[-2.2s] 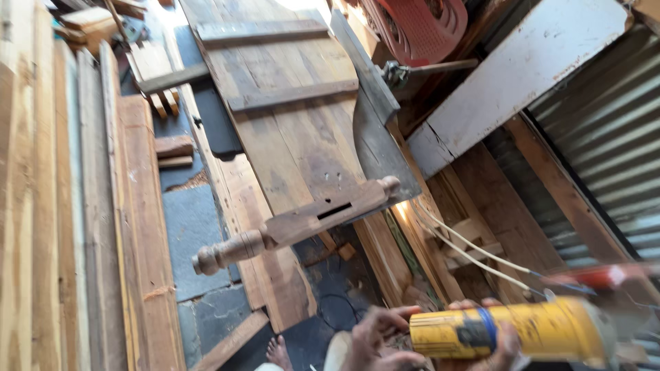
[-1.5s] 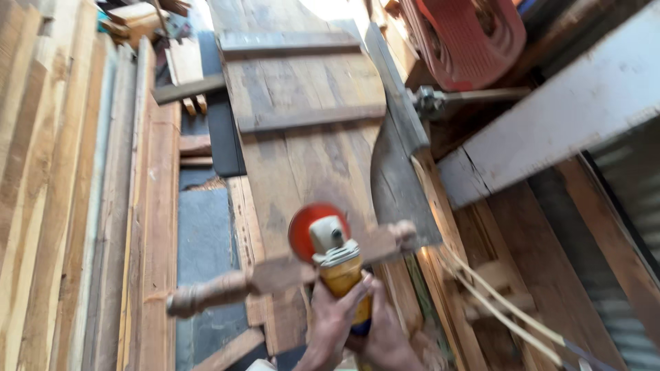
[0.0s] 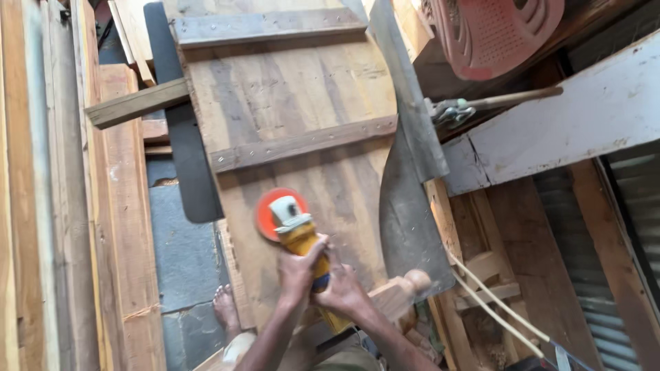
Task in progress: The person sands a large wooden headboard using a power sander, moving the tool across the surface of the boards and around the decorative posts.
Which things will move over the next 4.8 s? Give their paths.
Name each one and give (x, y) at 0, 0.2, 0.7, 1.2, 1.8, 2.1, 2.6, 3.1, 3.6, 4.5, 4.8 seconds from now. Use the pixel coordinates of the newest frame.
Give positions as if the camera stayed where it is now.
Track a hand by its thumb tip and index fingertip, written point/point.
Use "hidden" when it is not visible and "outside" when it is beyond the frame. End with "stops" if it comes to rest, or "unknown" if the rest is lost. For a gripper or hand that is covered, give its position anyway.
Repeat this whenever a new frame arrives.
yellow angle grinder with orange sanding disc: (298, 238) (339, 228) (295, 233) (331, 217) (263, 225) (314, 203) (293, 217) (321, 225) (327, 235) (268, 214) (339, 199)
left hand: (324, 239)/(318, 234) (363, 235)/(357, 232) (319, 239)/(309, 233) (354, 221)/(348, 218) (287, 224)/(280, 220) (338, 208)/(332, 204) (318, 222)/(308, 218) (344, 230)/(335, 227) (352, 242)/(342, 236) (291, 216)/(284, 212) (359, 210)/(350, 207)
right hand: (308, 294)/(329, 242) (340, 284)/(372, 235) (307, 288)/(321, 241) (327, 270)/(359, 228) (279, 278)/(289, 222) (319, 253)/(337, 215) (301, 272)/(329, 220) (329, 275)/(351, 232) (333, 288)/(358, 241) (281, 265)/(300, 212) (337, 251)/(364, 211)

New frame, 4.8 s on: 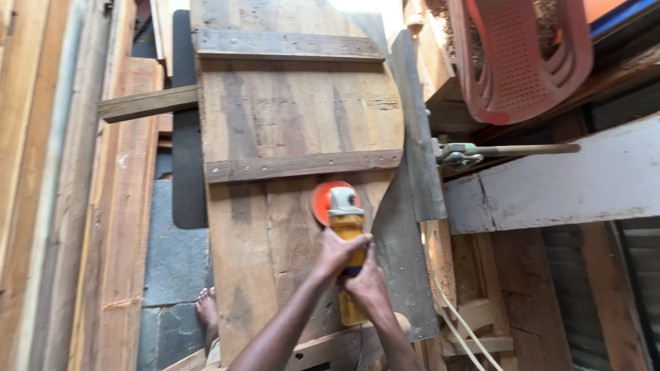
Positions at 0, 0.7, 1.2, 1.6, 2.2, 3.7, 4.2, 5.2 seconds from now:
yellow angle grinder with orange sanding disc: (346, 226) (279, 264) (328, 259) (286, 246) (286, 264) (327, 356) outside (339, 299)
left hand: (366, 240)/(357, 235) (306, 271)/(298, 262) (350, 268)/(342, 263) (312, 253)/(306, 246) (311, 272)/(301, 264) outside/(325, 350) outside (323, 321)/(339, 287)
right hand: (340, 279)/(371, 240) (292, 320)/(309, 265) (333, 316)/(362, 268) (296, 299)/(317, 248) (299, 322)/(321, 266) outside/(348, 367) outside (274, 281)/(323, 328)

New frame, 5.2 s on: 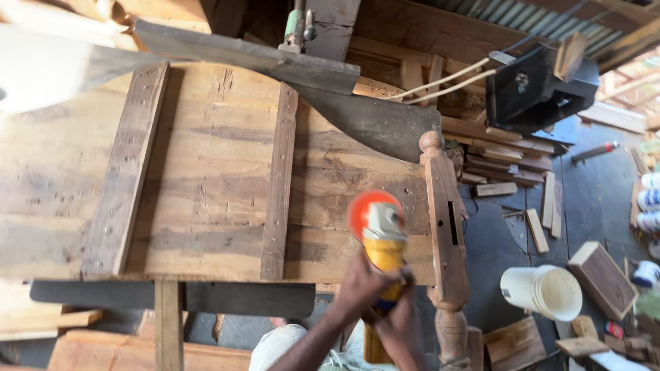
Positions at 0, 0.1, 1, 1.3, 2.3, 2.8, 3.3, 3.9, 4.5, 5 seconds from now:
yellow angle grinder with orange sanding disc: (384, 249) (357, 231) (359, 210) (382, 212) (372, 210) (347, 208) (350, 215) (345, 208) (386, 217) (330, 208)
left hand: (402, 269)/(372, 246) (376, 247)/(350, 230) (378, 219)/(370, 217) (395, 223)/(377, 220) (392, 216)/(384, 213) (370, 214)/(358, 210) (375, 222)/(365, 220) (365, 213)/(349, 210) (407, 226)/(397, 222) (354, 211)/(341, 208)
right hand: (359, 309)/(405, 267) (340, 286)/(380, 244) (347, 254)/(380, 228) (357, 250)/(393, 231) (361, 253)/(394, 224) (338, 250)/(366, 221) (350, 257)/(373, 223) (338, 254)/(362, 219) (376, 262)/(408, 233) (335, 251)/(351, 215)

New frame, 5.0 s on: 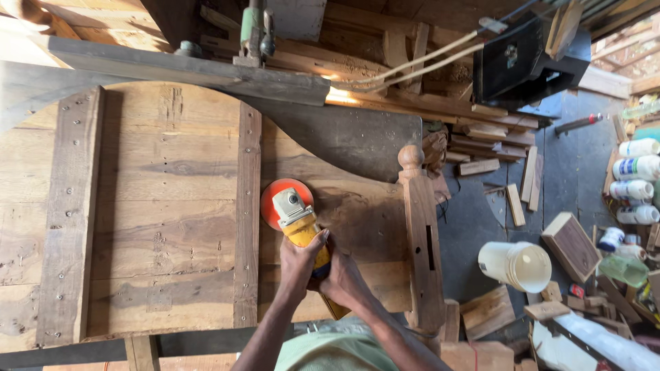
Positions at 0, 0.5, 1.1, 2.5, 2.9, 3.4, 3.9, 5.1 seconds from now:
yellow angle grinder with orange sanding disc: (301, 231) (309, 238) (362, 230) (319, 242) (395, 237) (328, 214) (363, 204) (316, 254)
left hand: (326, 235)/(313, 228) (334, 236)/(322, 231) (380, 235)/(356, 227) (348, 241)/(338, 235) (414, 249)/(394, 244) (351, 223)/(344, 217) (383, 211)/(368, 207) (338, 254)/(330, 252)
right hand: (307, 280)/(325, 236) (320, 281)/(329, 245) (356, 274)/(375, 240) (333, 287)/(343, 244) (385, 285)/(402, 258) (330, 270)/(347, 228) (356, 251)/(374, 215) (334, 297)/(336, 254)

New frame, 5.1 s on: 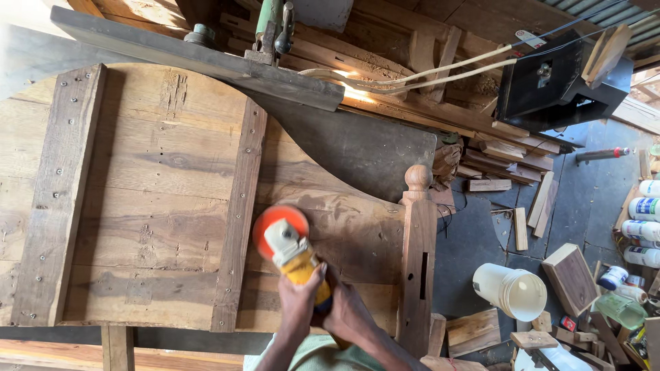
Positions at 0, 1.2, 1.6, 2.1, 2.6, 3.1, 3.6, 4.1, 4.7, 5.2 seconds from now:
yellow angle grinder with orange sanding disc: (299, 266) (312, 311) (376, 327) outside outside (346, 333) (306, 325) (345, 318) (300, 306) (391, 312)
left hand: (321, 270)/(314, 265) (339, 308)/(326, 302) (397, 369)/(392, 331) outside outside/(410, 369) outside/(348, 335) (329, 356)/(296, 327) (362, 346)/(333, 319) (324, 328)/(299, 310) (407, 339)/(379, 307)
right hand: (308, 314)/(319, 269) (340, 354)/(340, 299) (357, 366)/(400, 327) outside outside outside/(362, 340) (293, 356)/(308, 333) (329, 346)/(343, 330) (298, 342)/(315, 314) (373, 340)/(383, 323)

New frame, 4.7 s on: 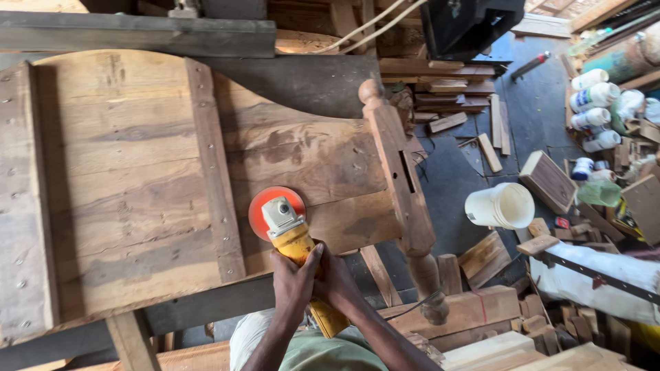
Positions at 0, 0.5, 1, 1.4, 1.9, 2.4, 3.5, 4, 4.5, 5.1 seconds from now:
yellow angle grinder with orange sanding disc: (293, 242) (379, 223) (359, 222) (371, 221) (363, 220) (315, 244) (304, 284) (378, 261) (377, 245) (380, 260)
left hand: (319, 246)/(294, 247) (399, 235)/(367, 224) (385, 235)/(356, 231) (395, 232)/(365, 227) (390, 227)/(361, 225) (341, 249)/(322, 243) (331, 288)/(307, 282) (407, 273)/(381, 267) (404, 257)/(384, 252) (405, 274)/(378, 266)
right hand: (304, 276)/(311, 250) (373, 253)/(378, 241) (357, 256)/(367, 233) (370, 247)/(373, 231) (361, 252)/(371, 228) (324, 281)/(331, 248) (319, 320)/(323, 277) (379, 296)/(386, 271) (375, 274)/(384, 255) (376, 296)/(385, 269)

